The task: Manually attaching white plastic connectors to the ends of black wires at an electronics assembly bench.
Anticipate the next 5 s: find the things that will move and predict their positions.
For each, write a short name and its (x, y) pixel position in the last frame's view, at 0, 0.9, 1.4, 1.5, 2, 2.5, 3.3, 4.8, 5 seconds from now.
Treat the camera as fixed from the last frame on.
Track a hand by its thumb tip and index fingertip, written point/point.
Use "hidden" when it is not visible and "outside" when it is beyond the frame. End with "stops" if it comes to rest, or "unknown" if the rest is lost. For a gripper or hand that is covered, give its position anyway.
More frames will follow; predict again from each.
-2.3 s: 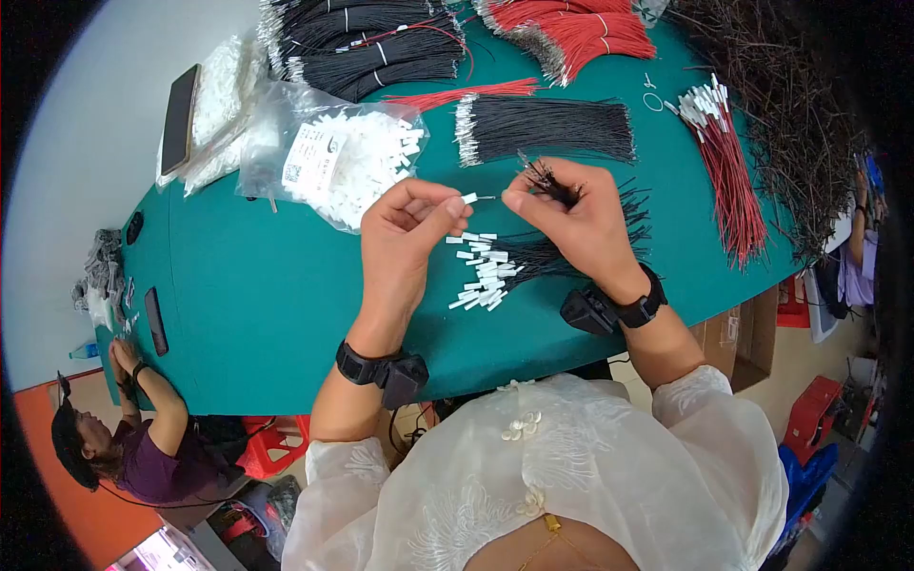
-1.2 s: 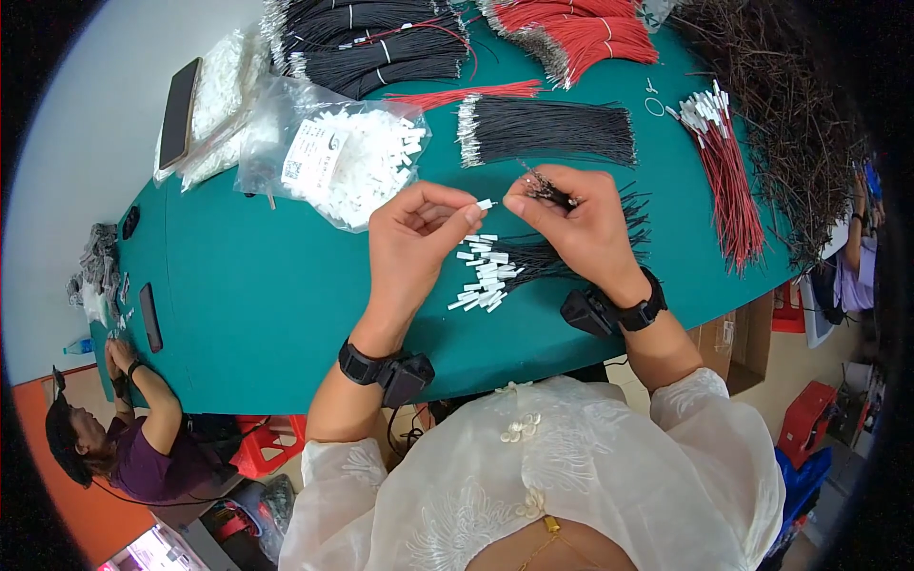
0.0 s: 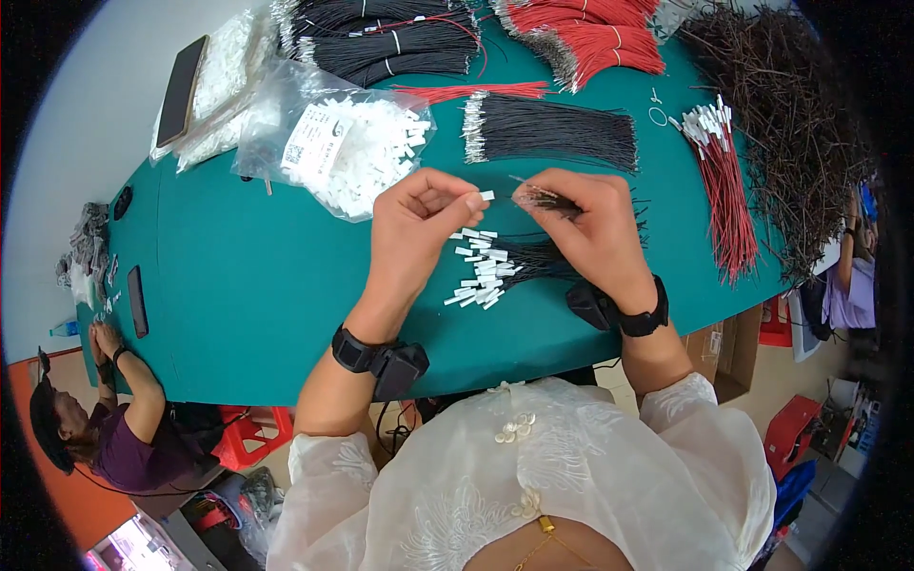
bunch of black wires: (554, 203) (519, 200) (530, 192) (538, 188) (547, 196) (565, 188) (559, 191) (541, 195) (536, 193)
white plastic connector: hidden hidden hidden (415, 168) (462, 200) (471, 186) (479, 196) (489, 202) (485, 201)
left hand: (478, 197)/(475, 195) (401, 173)/(401, 162) (394, 165)/(394, 152) (419, 172)/(417, 157) (471, 197)/(473, 187) (464, 190)/(475, 173) (472, 198)/(478, 182) (483, 204)/(481, 195) (478, 202)/(480, 193)
right hand: (533, 205)/(532, 196) (513, 206)/(516, 192) (511, 197)/(514, 188) (518, 196)/(521, 191) (504, 206)/(511, 201) (518, 193)/(526, 195) (516, 199)/(524, 199) (507, 206)/(516, 204) (509, 206)/(516, 202)

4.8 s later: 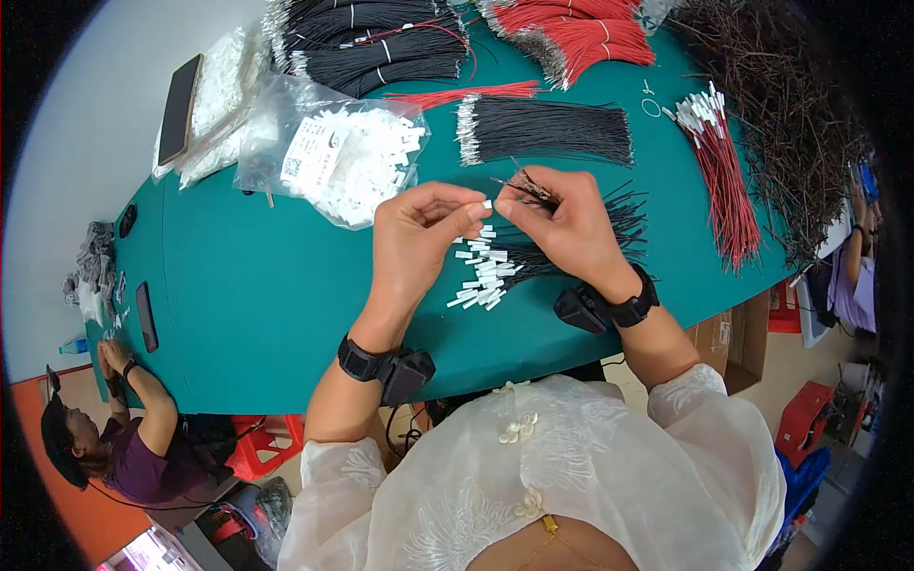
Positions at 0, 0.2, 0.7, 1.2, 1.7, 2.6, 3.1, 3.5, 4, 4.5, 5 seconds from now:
bunch of black wires: (537, 194) (531, 192) (539, 173) (519, 191) (515, 199) (544, 189) (547, 183) (549, 180) (549, 179) (546, 181) (539, 189)
white plastic connector: (486, 204) (482, 203) (485, 233) hidden hidden hidden hidden hidden hidden hidden hidden
left hand: (479, 206)/(478, 198) (474, 205)/(476, 196) (479, 227)/(479, 217) (399, 183)/(398, 170) (456, 192)/(458, 186) (456, 187)/(462, 191) (457, 186)/(468, 164) (467, 200)/(464, 178) (467, 199)/(463, 179) unknown
right hand: (504, 207)/(513, 205) (505, 206)/(513, 203) (550, 181)/(553, 164) (501, 202)/(511, 190) (500, 203)/(508, 205) (505, 197)/(512, 187) (510, 191)/(517, 189) (512, 189)/(519, 190) (512, 190)/(520, 192) (509, 194)/(517, 195) (505, 200)/(515, 198)

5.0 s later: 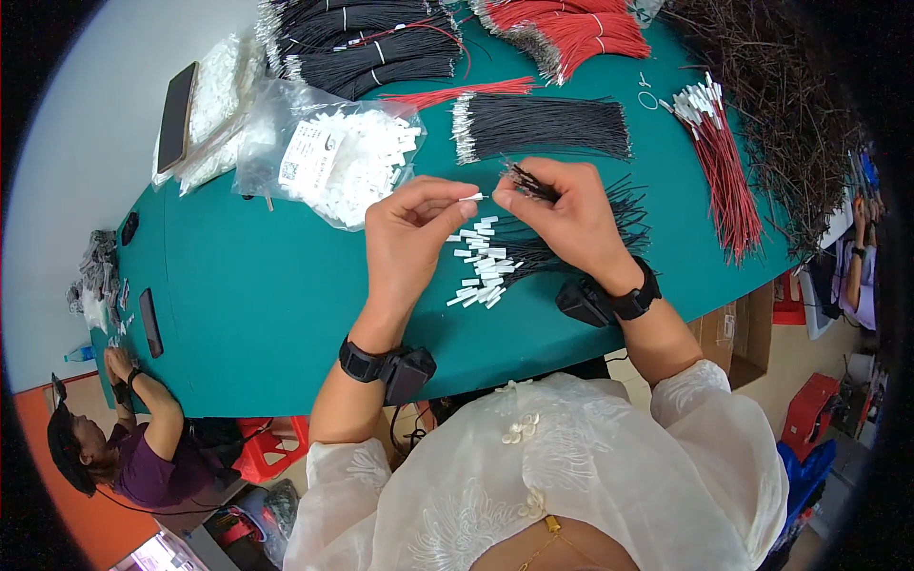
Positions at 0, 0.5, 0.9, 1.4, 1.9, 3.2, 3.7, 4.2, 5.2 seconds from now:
bunch of black wires: (536, 186) (533, 186) (528, 190) (519, 165) (509, 185) (516, 190) (529, 177) stops
white plastic connector: (473, 197) (477, 199) (478, 202) (468, 217) hidden hidden hidden hidden hidden
left hand: (471, 206)/(471, 190) (475, 208)/(473, 192) (479, 207)/(477, 191) (471, 219)/(467, 206) (389, 178)/(387, 170) (465, 199)/(465, 192) (464, 195)/(465, 186) (461, 198)/(458, 178) (465, 207)/(457, 187)
right hand: (502, 198)/(512, 196) (500, 198)/(511, 197) (498, 200)/(509, 196) (516, 178)/(523, 177) (505, 193)/(517, 185) (494, 205)/(509, 204) (500, 194)/(505, 190) (503, 190)/(506, 185) (503, 197)/(515, 194)

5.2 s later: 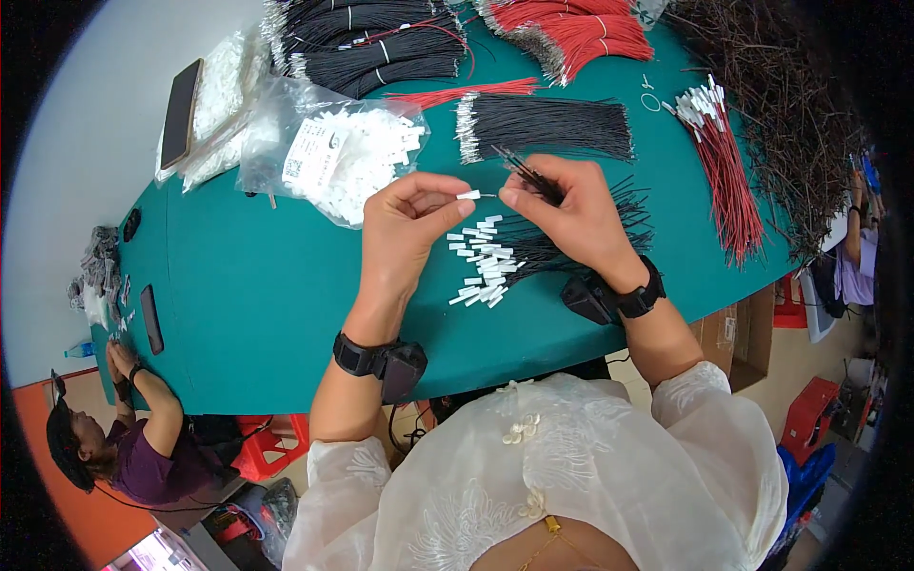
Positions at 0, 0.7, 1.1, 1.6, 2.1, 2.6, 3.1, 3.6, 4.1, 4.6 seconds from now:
bunch of black wires: (537, 181) (529, 191) (516, 172) (521, 176) (514, 193) (539, 171) stops
white plastic connector: hidden hidden hidden (412, 170) (474, 204) (469, 196) (464, 192) (466, 190) (466, 187) (471, 194)
left hand: (468, 206)/(461, 186) (480, 209)/(476, 196) (452, 213)/(450, 200) (407, 175)/(407, 165) (476, 203)/(475, 193) (460, 185)/(464, 181) (452, 182)/(459, 182) (454, 184)/(460, 180) (459, 190)/(457, 176) (468, 197)/(459, 180)

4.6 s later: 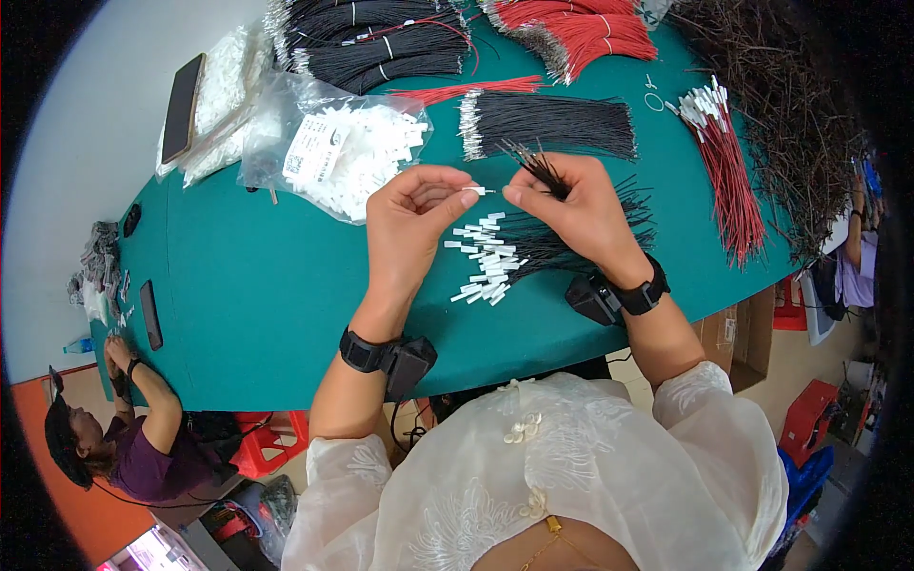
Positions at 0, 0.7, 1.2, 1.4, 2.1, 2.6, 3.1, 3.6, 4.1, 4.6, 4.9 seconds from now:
bunch of black wires: (546, 174) (540, 182) (536, 184) (537, 183) (520, 165) (522, 163) (526, 181) (523, 177) (540, 164) stops
white plastic connector: (476, 190) (481, 195) (486, 197) (489, 197) (441, 247) stops
left hand: (472, 194)/(463, 177) (475, 198)/(466, 185) (481, 201)/(470, 188) (484, 202)/(474, 189) (410, 178)/(406, 170) (396, 174)/(395, 167) (466, 189)/(469, 182) (471, 192)/(474, 187) (455, 179)/(467, 174) stops
right hand: (511, 196)/(522, 196) (506, 200)/(514, 197) (507, 200)/(516, 195) (507, 201)/(516, 196) (521, 174)/(531, 179) (512, 178)/(523, 179) (501, 197)/(516, 199) (502, 194)/(506, 193) (512, 186)/(517, 182) stops

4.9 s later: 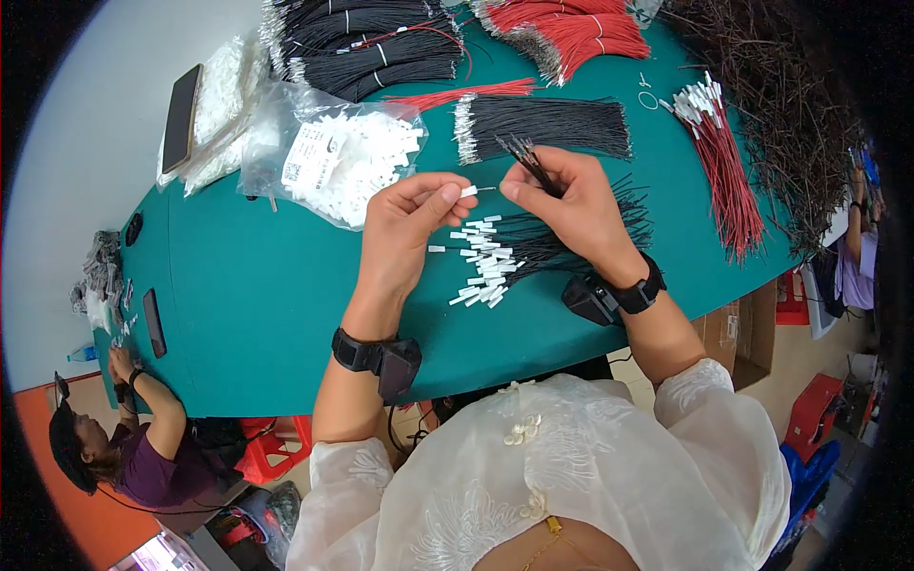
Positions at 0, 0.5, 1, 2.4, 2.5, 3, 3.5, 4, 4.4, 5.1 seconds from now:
bunch of black wires: (534, 167) (532, 180) (531, 185) (507, 173) (509, 178) (522, 173) (533, 166) (533, 179) (533, 185) (516, 167)
left hand: (454, 187)/(464, 181) (469, 196)/(473, 184) (477, 200)/(478, 188) (448, 185)/(448, 179) (456, 189)/(457, 186) (462, 194)/(462, 191) (446, 181)/(450, 174) (453, 187)/(455, 180) (462, 194)/(461, 186) (470, 206)/(466, 201)

